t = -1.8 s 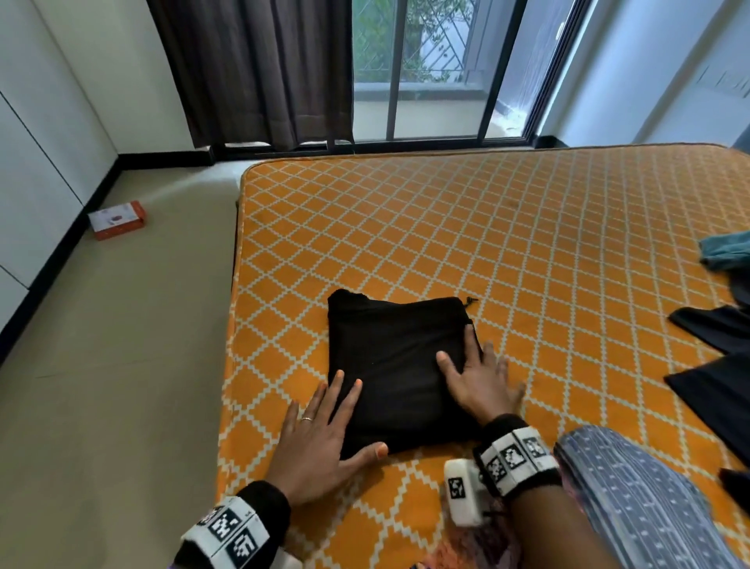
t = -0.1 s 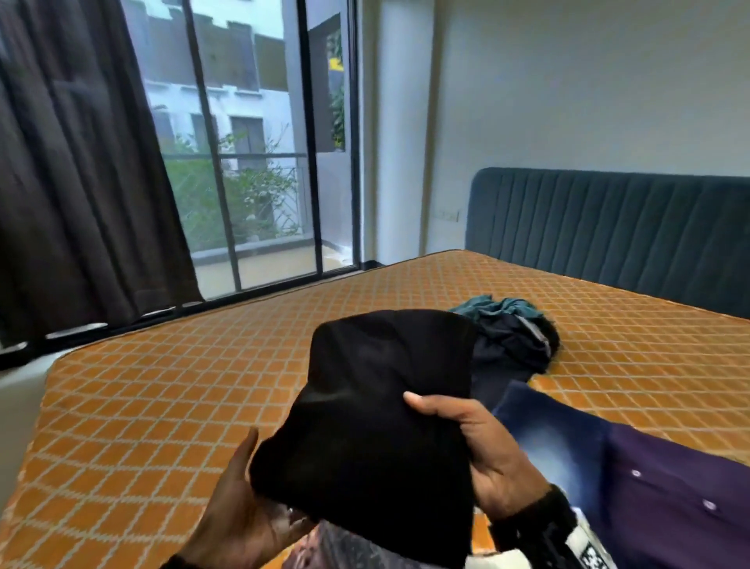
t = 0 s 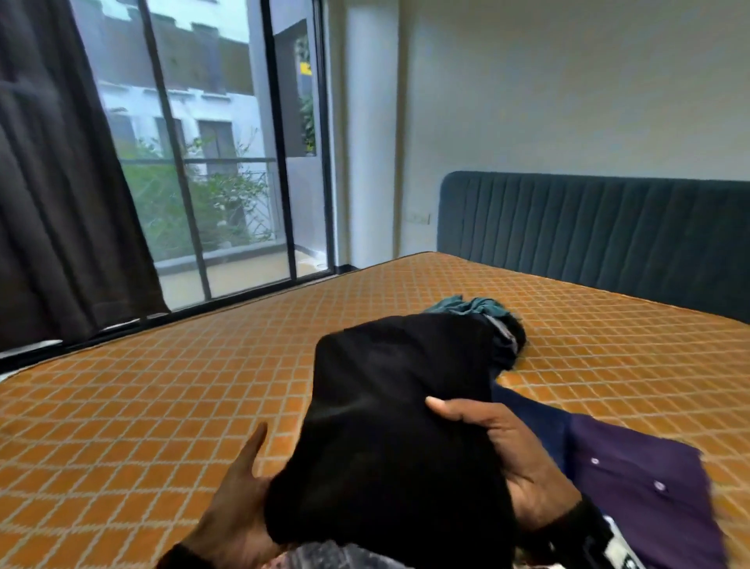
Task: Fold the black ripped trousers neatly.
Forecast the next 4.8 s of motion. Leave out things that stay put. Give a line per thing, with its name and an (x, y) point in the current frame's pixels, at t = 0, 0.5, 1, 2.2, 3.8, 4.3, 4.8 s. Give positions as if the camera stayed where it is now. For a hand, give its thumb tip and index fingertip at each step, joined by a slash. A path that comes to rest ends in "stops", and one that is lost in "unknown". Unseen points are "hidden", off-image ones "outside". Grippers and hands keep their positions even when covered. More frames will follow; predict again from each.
folded black garment: (398, 434) (543, 522) (511, 554) (514, 441) (482, 448) stops
black ripped trousers: (504, 338) (504, 338) (504, 338) (504, 338) (427, 346) (315, 417) (130, 535)
left hand: (272, 412)/(336, 452) (470, 461)/(494, 504) (470, 483)/(479, 496) (448, 445)/(440, 439) (302, 411)/(302, 407) unknown
right hand: (422, 423)/(386, 413) (564, 508)/(526, 494) outside/(506, 530) (549, 445)/(565, 456) (353, 388)/(358, 400) unknown

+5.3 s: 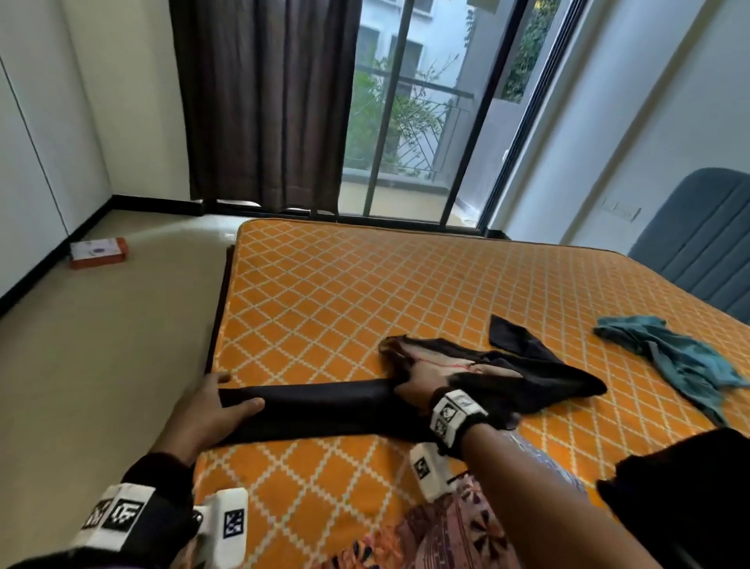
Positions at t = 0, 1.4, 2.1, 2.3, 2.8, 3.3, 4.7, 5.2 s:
black ripped trousers: (404, 393) (355, 392) (434, 382) (419, 287) outside (437, 139) (381, 347) (386, 360)
left hand: (261, 404)/(229, 375) (307, 409)/(305, 386) (290, 283)/(259, 263) (313, 71)/outside unknown
right hand: (402, 388)/(405, 375) (391, 352)/(404, 349) (646, 300)/(629, 317) (716, 169)/(684, 186) outside outside (532, 246)/(509, 255) (514, 255)/(501, 264)

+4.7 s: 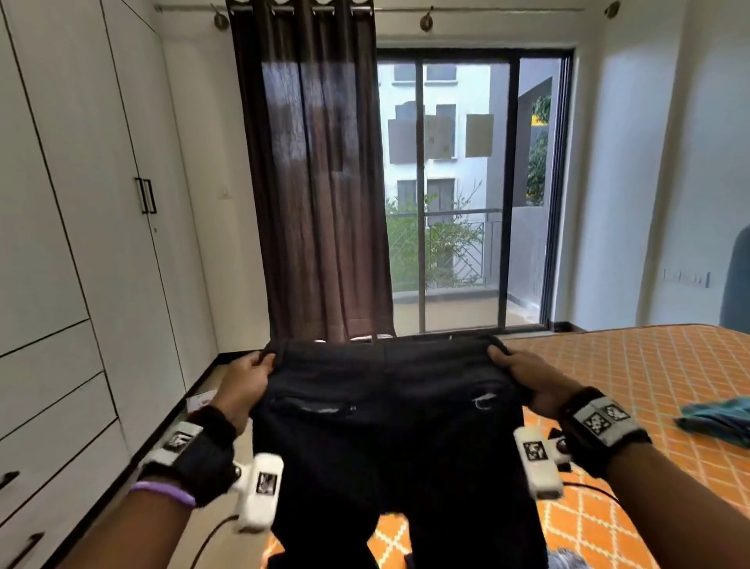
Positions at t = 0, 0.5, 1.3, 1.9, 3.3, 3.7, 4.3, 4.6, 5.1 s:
black ripped trousers: (393, 458) (401, 469) (383, 481) (401, 460) (383, 304) (366, 426) (402, 455) (418, 484) (402, 476)
left hand: (276, 354)/(287, 360) (297, 359)/(299, 369) (385, 341)/(374, 349) (392, 330)/(373, 303) (243, 416)/(245, 421) (180, 437)/(188, 434) (218, 499)/(227, 488) (211, 558)/(226, 553) (344, 506)/(344, 493)
right hand: (489, 354)/(478, 363) (484, 362)/(478, 371) (403, 408)/(357, 373) (388, 305)/(400, 313) (532, 81)/(524, 76) (571, 354)/(557, 352) (558, 451)/(525, 441) (566, 468)/(563, 476) (421, 449)/(429, 454)

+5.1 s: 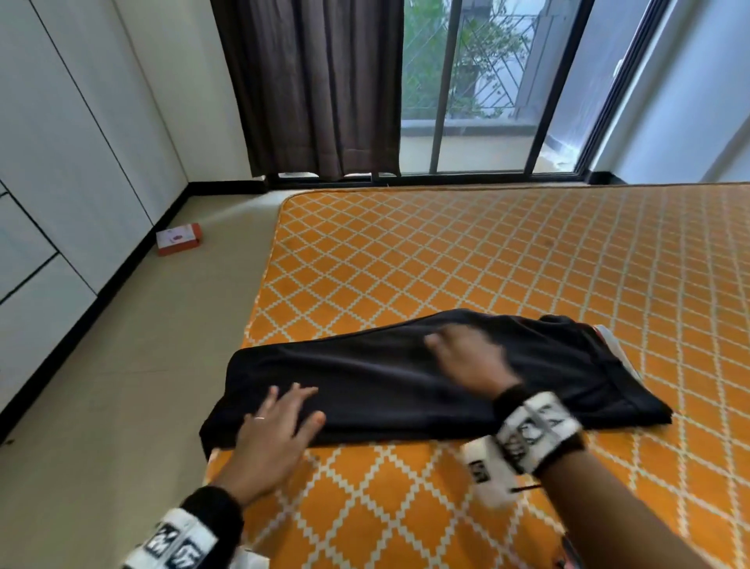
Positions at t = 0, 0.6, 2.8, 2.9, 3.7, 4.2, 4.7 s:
black ripped trousers: (404, 381) (404, 381) hidden (379, 377) (363, 393) (417, 393) (418, 396)
left hand: (319, 414)/(320, 390) (296, 421)/(262, 425) unknown
right hand: (434, 338)/(443, 342) (514, 358)/(530, 337) unknown

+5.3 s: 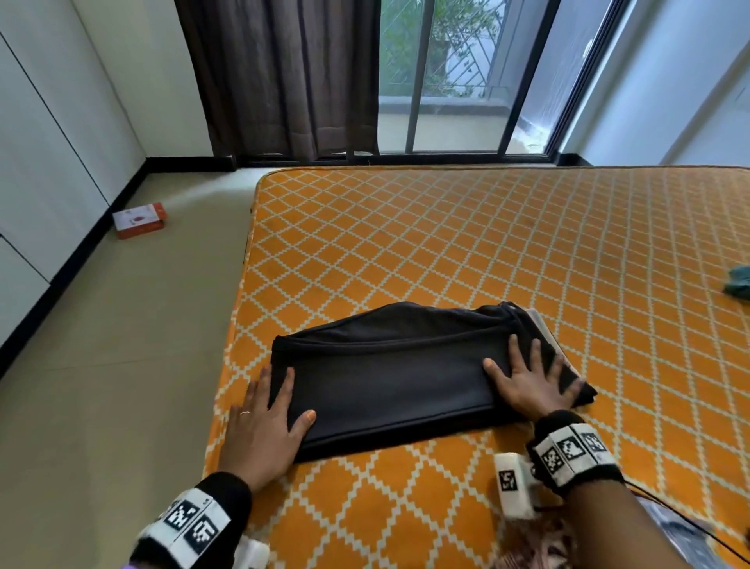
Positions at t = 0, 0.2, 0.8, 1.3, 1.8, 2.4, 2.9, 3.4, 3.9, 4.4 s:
black ripped trousers: (416, 378) (414, 377) (335, 385) (377, 392) (399, 388) (417, 386) (420, 387) (427, 479) outside outside
left hand: (312, 408)/(284, 364) (299, 416)/(259, 389) (198, 364)/(153, 371) (320, 351)/(335, 313) (375, 382)/(354, 362) (381, 394)/(338, 352) (401, 407)/(401, 405) (506, 549)/(439, 495) outside/(728, 506) outside
right hand: (486, 360)/(514, 340) (413, 357)/(445, 333) (367, 359)/(363, 352) (388, 335)/(354, 339) (436, 364)/(438, 353) (469, 369)/(496, 372) (516, 360)/(520, 385) (469, 503)/(456, 513) outside unknown

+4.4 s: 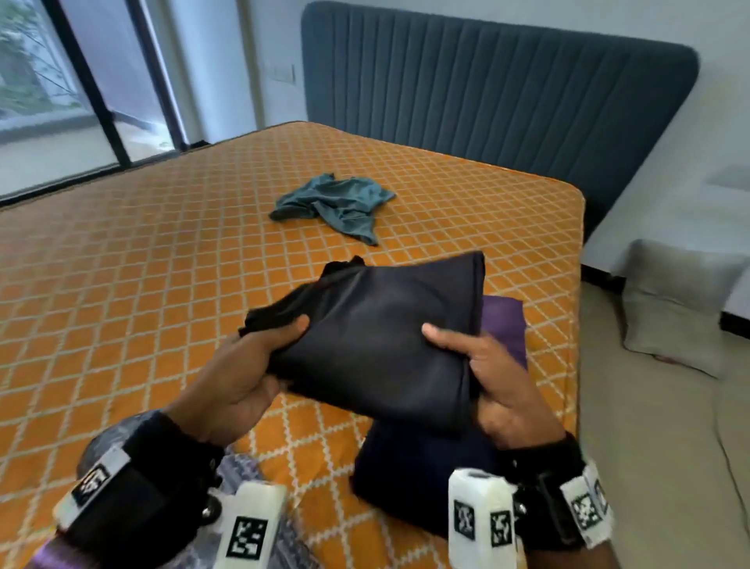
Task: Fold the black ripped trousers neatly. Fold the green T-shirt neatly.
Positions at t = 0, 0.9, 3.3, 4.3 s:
black ripped trousers: (381, 340) (355, 322) (336, 308) (336, 308)
green T-shirt: (337, 203) (337, 203) (291, 216) outside
left hand: (308, 323)/(314, 310) (303, 321)/(275, 314) (206, 301)/(182, 280) unknown
right hand: (421, 336)/(410, 320) (391, 312)/(428, 290) (237, 86)/(215, 70) unknown

